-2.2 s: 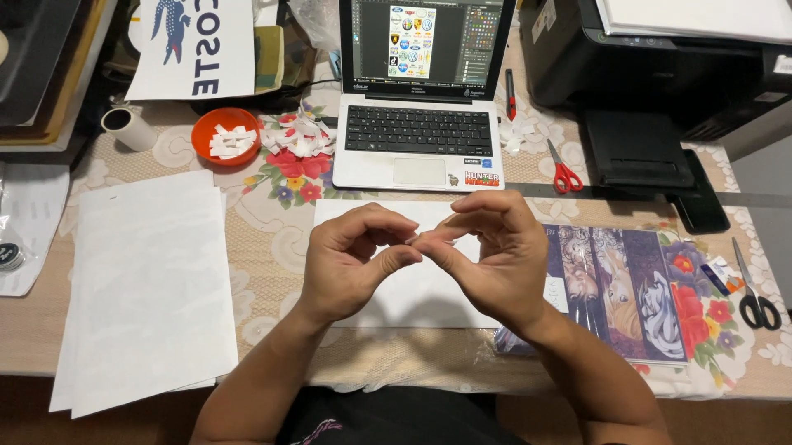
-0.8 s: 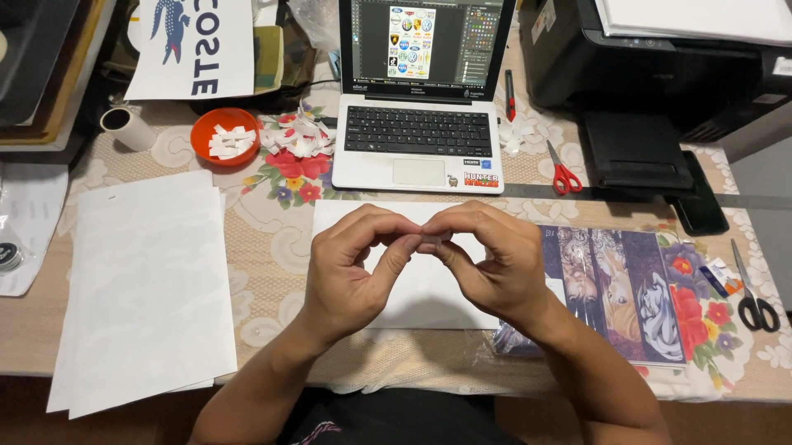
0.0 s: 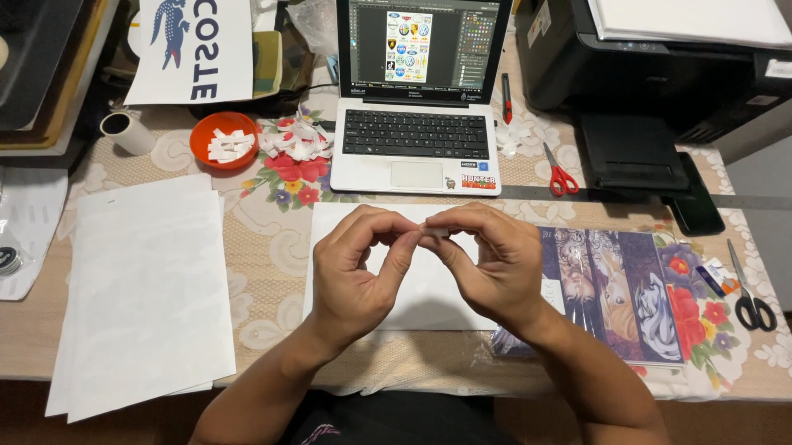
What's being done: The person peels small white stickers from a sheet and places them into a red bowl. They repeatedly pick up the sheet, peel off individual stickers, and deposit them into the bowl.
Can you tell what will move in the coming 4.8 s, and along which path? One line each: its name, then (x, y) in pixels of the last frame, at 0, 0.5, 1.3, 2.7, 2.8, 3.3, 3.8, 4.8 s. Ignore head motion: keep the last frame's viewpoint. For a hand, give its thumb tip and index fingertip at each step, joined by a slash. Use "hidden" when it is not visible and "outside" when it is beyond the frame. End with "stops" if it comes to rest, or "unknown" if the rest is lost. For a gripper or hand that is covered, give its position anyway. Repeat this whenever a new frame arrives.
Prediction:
small white sticker: (433, 231) (431, 224) (416, 231) (431, 244) (439, 247) (438, 230) (431, 241) (209, 134)
left hand: (414, 232)/(414, 229) (412, 232)/(415, 229) (433, 236)/(418, 218) (413, 241)/(409, 248) (418, 246)/(411, 251) (397, 233)/(401, 232) (415, 243)/(421, 248) (209, 133)/(213, 128)
right hand: (424, 234)/(425, 219) (428, 233)/(439, 204) (435, 223)/(454, 197) (450, 238)/(454, 183) (421, 261)/(444, 192) (447, 221)/(464, 189) (442, 225)/(450, 201) (467, 214)/(475, 201)

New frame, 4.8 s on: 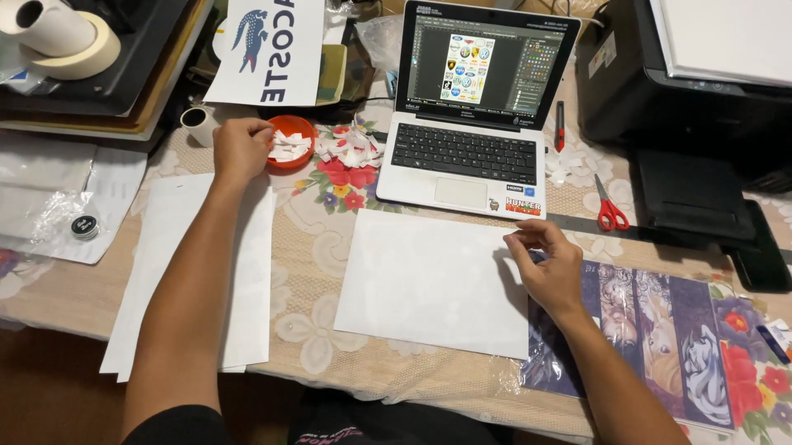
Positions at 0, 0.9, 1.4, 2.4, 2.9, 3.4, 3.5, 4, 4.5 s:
white paper sheet: (436, 282) (448, 277) (459, 270) (468, 144) (393, 162) (386, 198) (391, 201) (380, 197) (370, 193)
left hand: (271, 132)/(275, 129) (371, 248)/(350, 224) (367, 247)/(347, 219) (370, 237)/(444, 214) (447, 284)/(441, 258) (475, 281)/(464, 247) (469, 285)/(459, 252) (464, 284)/(456, 254) (458, 267)/(447, 244)
right hand: (509, 237)/(518, 225) (532, 233)/(544, 212) (533, 233)/(527, 218) (604, 173)/(611, 160) (491, 280)/(537, 265) (485, 282)/(513, 280) (485, 281)/(514, 272) (493, 282)/(513, 259) (485, 265)/(493, 262)

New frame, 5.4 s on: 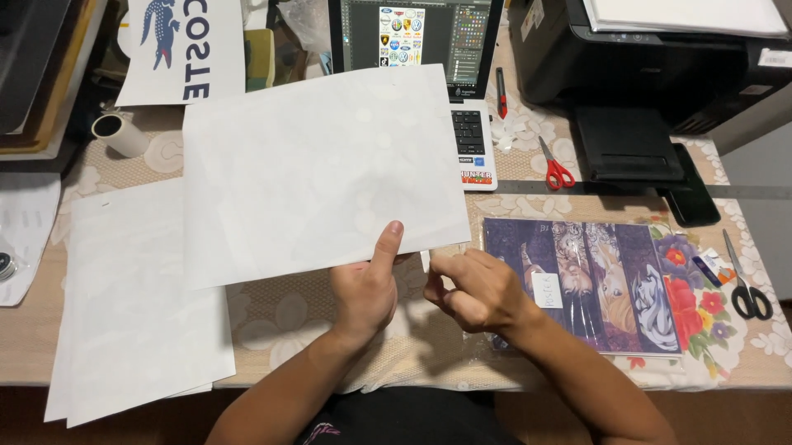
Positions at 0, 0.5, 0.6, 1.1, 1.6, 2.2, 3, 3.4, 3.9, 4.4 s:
white paper sheet: (325, 176) (329, 172) (338, 176) (397, 194) (386, 187) (386, 266) stops
small white sticker: (424, 260) (429, 247) (430, 251) hidden hidden (492, 214) (465, 226) (461, 226) (454, 231) (434, 216)
white backing paper strip: hidden hidden hidden hidden hidden hidden hidden hidden (282, 133) (329, 135)
left hand: (393, 239)/(378, 220) (394, 235)/(381, 221) (396, 235)/(388, 226) (415, 248)/(413, 249) (405, 260)/(404, 252) (439, 310)/(445, 337) (287, 160)/(287, 151) (286, 150)/(286, 148) (282, 149)/(279, 143) (319, 143)/(313, 132)
right hand: (433, 274)/(451, 300) (437, 259)/(438, 243) (429, 261)/(429, 255) (450, 258)/(462, 250) (468, 226)/(482, 216) (496, 231)/(499, 228) (466, 225)/(471, 218) (461, 225)/(470, 214) (455, 230)/(465, 215) (438, 219)/(456, 190)

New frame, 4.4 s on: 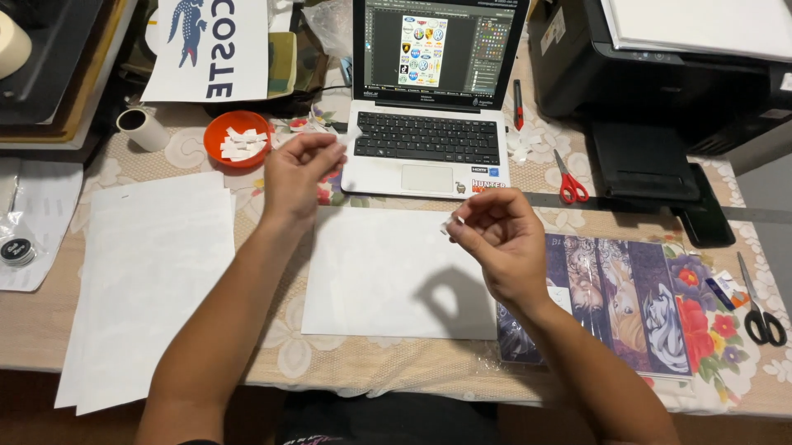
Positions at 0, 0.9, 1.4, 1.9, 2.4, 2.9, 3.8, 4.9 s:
small white sticker: (450, 225) (443, 220) (444, 225) (449, 231) (452, 235) (458, 236) (450, 238) (436, 237)
white backing paper strip: (349, 140) (427, 207) (429, 213) (432, 222) (428, 223) (431, 223) (456, 227) (449, 220)
left hand: (338, 147)/(333, 136) (424, 234)/(414, 221) (422, 241)/(415, 224) (425, 246)/(420, 229) (425, 247)/(428, 238) (426, 256)/(423, 233) (426, 248)/(400, 219) (431, 243)/(439, 240)
right hand: (454, 228)/(474, 200) (431, 230)/(475, 206) (431, 234)/(480, 216) (436, 237)/(487, 223) (435, 244)/(487, 214) (436, 246)/(488, 210) (432, 245)/(469, 216) (429, 242)/(445, 231)

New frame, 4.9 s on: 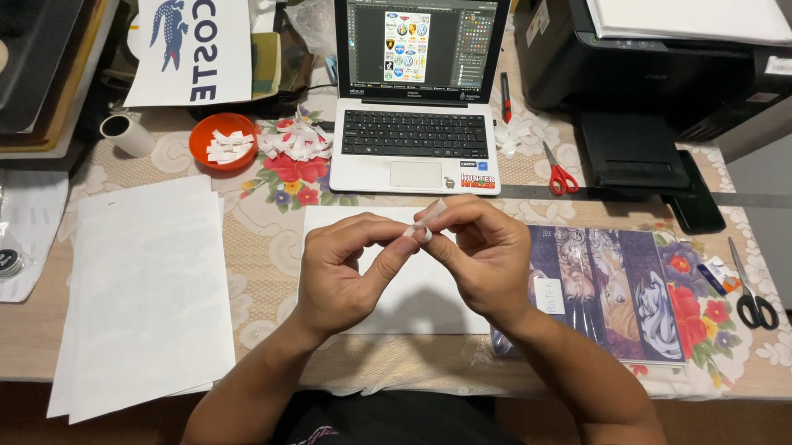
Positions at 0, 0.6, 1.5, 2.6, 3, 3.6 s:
white backing paper strip: (432, 215) (436, 213) (437, 216) (426, 241) (436, 229) (435, 240)
left hand: (414, 239)/(422, 235) (414, 238)/(420, 227) (421, 234)/(419, 227) (424, 243)/(422, 243) (413, 237)/(414, 241) (443, 272)/(428, 241)
right hand: (414, 237)/(430, 226) (414, 234)/(427, 230) (430, 227)/(444, 224) (439, 234)/(475, 210) (460, 212)/(478, 175) (437, 237)/(470, 193)

